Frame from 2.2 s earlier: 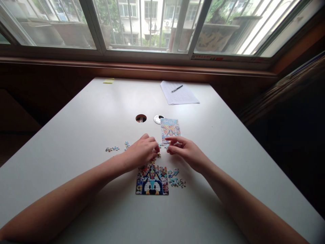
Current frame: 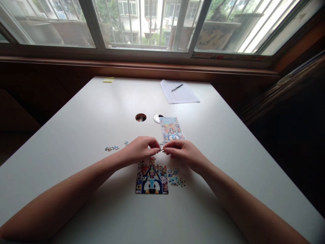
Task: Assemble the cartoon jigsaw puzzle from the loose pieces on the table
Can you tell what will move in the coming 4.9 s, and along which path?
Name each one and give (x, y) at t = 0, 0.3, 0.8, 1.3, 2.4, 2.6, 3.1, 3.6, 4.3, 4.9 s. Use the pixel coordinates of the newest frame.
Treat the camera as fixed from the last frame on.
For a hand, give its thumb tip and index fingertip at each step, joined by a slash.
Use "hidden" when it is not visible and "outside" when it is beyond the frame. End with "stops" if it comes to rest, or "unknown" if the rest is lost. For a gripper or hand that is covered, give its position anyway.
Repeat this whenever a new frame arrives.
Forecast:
left hand: (158, 150)/(160, 151) (159, 150)/(159, 152) (160, 150)/(160, 152) (161, 150)/(161, 151) (161, 151)/(162, 151) (161, 150)/(162, 151) (162, 148)/(162, 145) (160, 146)/(160, 144) stops
right hand: (165, 150)/(163, 150) (165, 150)/(163, 149) (165, 149)/(163, 149) (166, 150)/(164, 149) (167, 153)/(164, 152) (167, 152)/(164, 153) (168, 151)/(165, 150) (170, 148)/(165, 147) stops

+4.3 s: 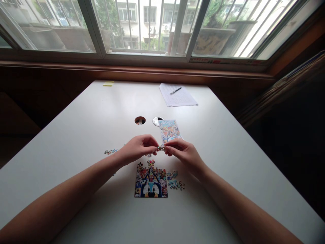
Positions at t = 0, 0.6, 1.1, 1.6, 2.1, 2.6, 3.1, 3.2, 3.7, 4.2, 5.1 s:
right hand: (167, 149)/(165, 146) (166, 149)/(164, 147) (166, 147)/(167, 145) (166, 148)/(166, 147) (165, 150)/(164, 147) (167, 151)/(165, 152) (166, 152)/(164, 153) (167, 152)/(164, 153) (167, 153)/(164, 155) stops

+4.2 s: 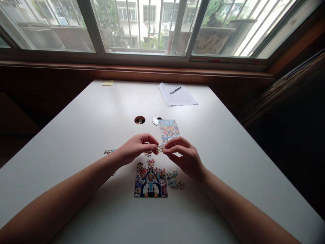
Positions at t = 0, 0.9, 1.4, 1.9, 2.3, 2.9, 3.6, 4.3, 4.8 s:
left hand: (159, 148)/(159, 147) (158, 148)/(158, 146) (158, 148)/(158, 146) (158, 148)/(158, 147) (159, 148)/(158, 146) (158, 147)/(157, 146) (154, 148)/(154, 148) (152, 152)/(154, 152) (154, 151)/(154, 153)
right hand: (167, 152)/(165, 154) (166, 153)/(165, 155) (167, 153)/(164, 155) (166, 153)/(164, 155) (166, 153)/(165, 155) (167, 153)/(165, 155) (164, 155)/(163, 158) (174, 142)/(171, 141) (178, 141)/(173, 136)

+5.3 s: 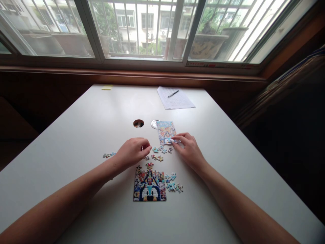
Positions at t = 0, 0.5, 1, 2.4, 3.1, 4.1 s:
left hand: (151, 147)/(149, 152) (151, 154)/(157, 150) (149, 150)/(153, 148) (101, 140)/(106, 136) (103, 142)/(109, 141) (104, 145)/(110, 143)
right hand: (174, 142)/(172, 139) (177, 142)/(173, 139) (175, 146)/(173, 147) (171, 153)/(171, 153) (174, 155)/(171, 150) (177, 155)/(173, 152)

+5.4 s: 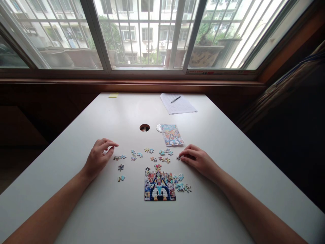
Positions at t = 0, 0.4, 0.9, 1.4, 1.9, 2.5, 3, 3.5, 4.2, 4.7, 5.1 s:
blue and orange jigsaw piece: (116, 158) (116, 158) (116, 158) (116, 158) (116, 158) (116, 158) (117, 159) (116, 159) (118, 162) (121, 163) (121, 163)
left hand: (114, 148)/(118, 147) (114, 148)/(118, 147) (114, 148)/(118, 147) (115, 149)/(120, 149) (120, 155)/(122, 155) (114, 154)/(119, 153) (113, 160)/(117, 157) (113, 162)/(117, 159) (116, 162)/(118, 161) (118, 164)/(121, 162) (119, 163)/(121, 162)

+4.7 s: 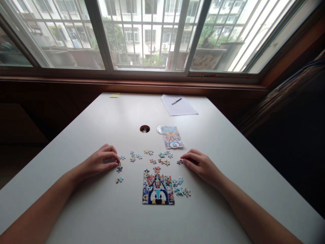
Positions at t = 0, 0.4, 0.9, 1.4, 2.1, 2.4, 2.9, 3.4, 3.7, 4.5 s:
left hand: (117, 164)/(119, 163) (117, 164)/(119, 163) (118, 164)/(120, 163) (118, 164)/(121, 163) (118, 164)/(120, 163) (117, 164)/(120, 163) (119, 165)/(126, 164) (138, 187)/(149, 182) stops
right hand: (185, 160)/(181, 160) (185, 160)/(181, 159) (185, 160)/(181, 160) (185, 160)/(181, 159) (185, 161)/(180, 160) (178, 163)/(174, 162) (167, 164)/(163, 163) (166, 165)/(162, 160) (164, 165)/(161, 163) (165, 163)/(165, 165)

